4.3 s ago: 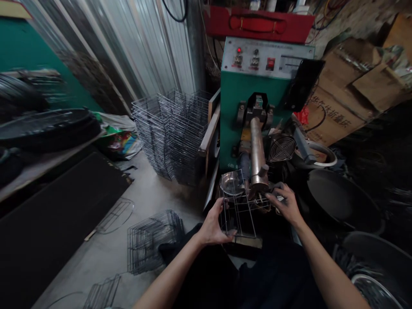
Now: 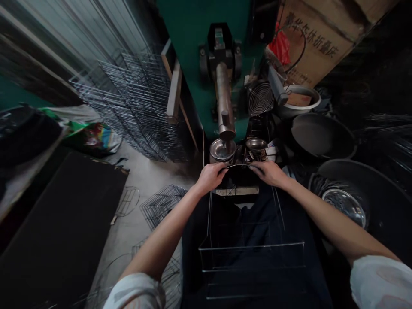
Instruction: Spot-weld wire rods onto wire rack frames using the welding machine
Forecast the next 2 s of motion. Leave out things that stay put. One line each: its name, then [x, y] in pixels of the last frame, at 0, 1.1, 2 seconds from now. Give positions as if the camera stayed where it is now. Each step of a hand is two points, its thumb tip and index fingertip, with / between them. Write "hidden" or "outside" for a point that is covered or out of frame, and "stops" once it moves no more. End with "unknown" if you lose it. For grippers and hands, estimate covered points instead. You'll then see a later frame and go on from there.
wire rack frame with curved hoop: [250, 236] [245, 229] [245, 224]
left hand: [226, 170]/[226, 172] [217, 162]/[217, 167] [214, 159]/[215, 164]
right hand: [251, 168]/[248, 168] [242, 159]/[243, 162] [239, 155]/[242, 157]

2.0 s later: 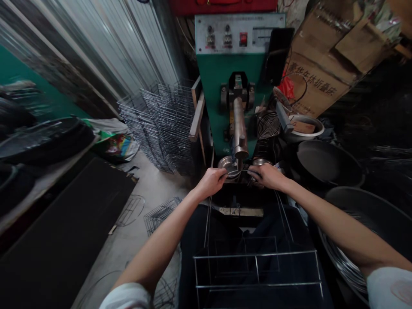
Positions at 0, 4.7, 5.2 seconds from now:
wire rack frame with curved hoop: [252, 245] hidden [212, 211]

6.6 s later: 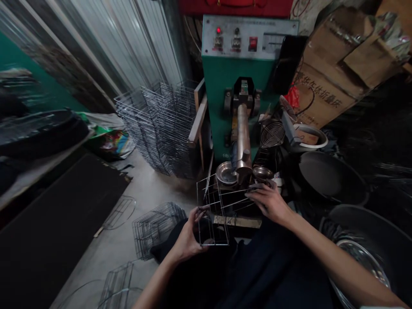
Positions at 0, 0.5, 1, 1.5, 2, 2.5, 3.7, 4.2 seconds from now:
wire rack frame with curved hoop: [220, 206] [216, 205] [213, 204] [212, 202] [212, 200] [209, 195] [209, 202] [197, 191]
left hand: [212, 240]/[204, 208] [207, 235]/[201, 205] [204, 228]/[199, 202] [201, 230]/[196, 203] [202, 226]/[195, 199] [198, 223]/[195, 195] [197, 230]/[190, 195] [175, 237]/[170, 185]
right hand: [255, 199]/[244, 196] [248, 195]/[238, 193] [246, 193]/[237, 191] [246, 195]/[238, 193] [244, 191]/[238, 190] [246, 187]/[246, 187] [340, 262]/[349, 273] [353, 261]/[361, 268]

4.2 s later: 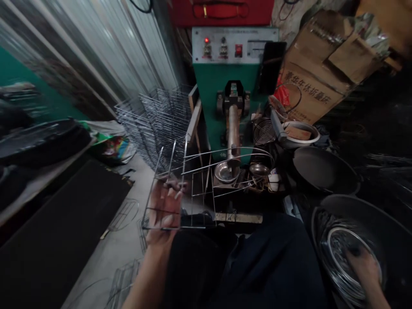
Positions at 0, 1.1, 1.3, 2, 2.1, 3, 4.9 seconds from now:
wire rack frame with curved hoop: [190, 182] [193, 175] [193, 176] [185, 173] [185, 171] [184, 160] hidden
left hand: [172, 218]/[166, 178] [173, 203]/[164, 164] [170, 205]/[163, 165] [160, 198]/[154, 161] [163, 197]/[154, 163] [164, 174]/[161, 150] unknown
right hand: [343, 244]/[350, 250] [244, 189]/[233, 185] [245, 189]/[232, 184] [242, 186]/[230, 183] [241, 185]/[231, 183] [244, 176]/[239, 173] [338, 259]/[340, 256]

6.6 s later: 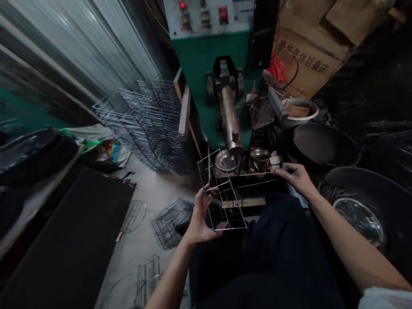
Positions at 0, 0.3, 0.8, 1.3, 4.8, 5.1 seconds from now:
wire rack frame with curved hoop: [229, 191] [224, 186] [229, 178] [231, 178] [237, 186] [235, 189]
left hand: [225, 222]/[207, 186] [223, 216]/[206, 181] [225, 205]/[212, 175] [227, 201]/[214, 171] [229, 213]/[216, 185] [229, 215]/[216, 185]
right hand: [276, 169]/[290, 177] [270, 168]/[286, 174] [260, 162]/[274, 166] [259, 159]/[270, 163] [326, 160]/[328, 165] [271, 161]/[282, 168]

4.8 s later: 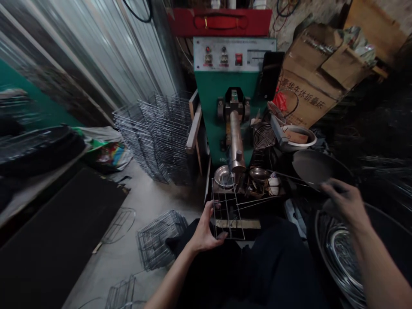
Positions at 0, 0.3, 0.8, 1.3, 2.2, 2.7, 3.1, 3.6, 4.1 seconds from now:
wire rack frame with curved hoop: [235, 204] [233, 208] [233, 205] [234, 200] [232, 233] [233, 219] [234, 208] [233, 201] [232, 198]
left hand: [224, 233]/[215, 201] [224, 235]/[215, 201] [225, 229]/[214, 197] [226, 225]/[217, 193] [193, 231]/[192, 205] [226, 251]/[215, 206] [226, 238]/[215, 197] [225, 225]/[215, 194] [225, 221]/[215, 190]
right hand: [323, 188]/[325, 194] [270, 183]/[281, 191] [268, 181]/[278, 188] [269, 179]/[279, 186] [270, 206]/[271, 206] [269, 209]/[271, 210] [261, 185]/[265, 194] [255, 180]/[264, 187] [256, 179]/[265, 185]

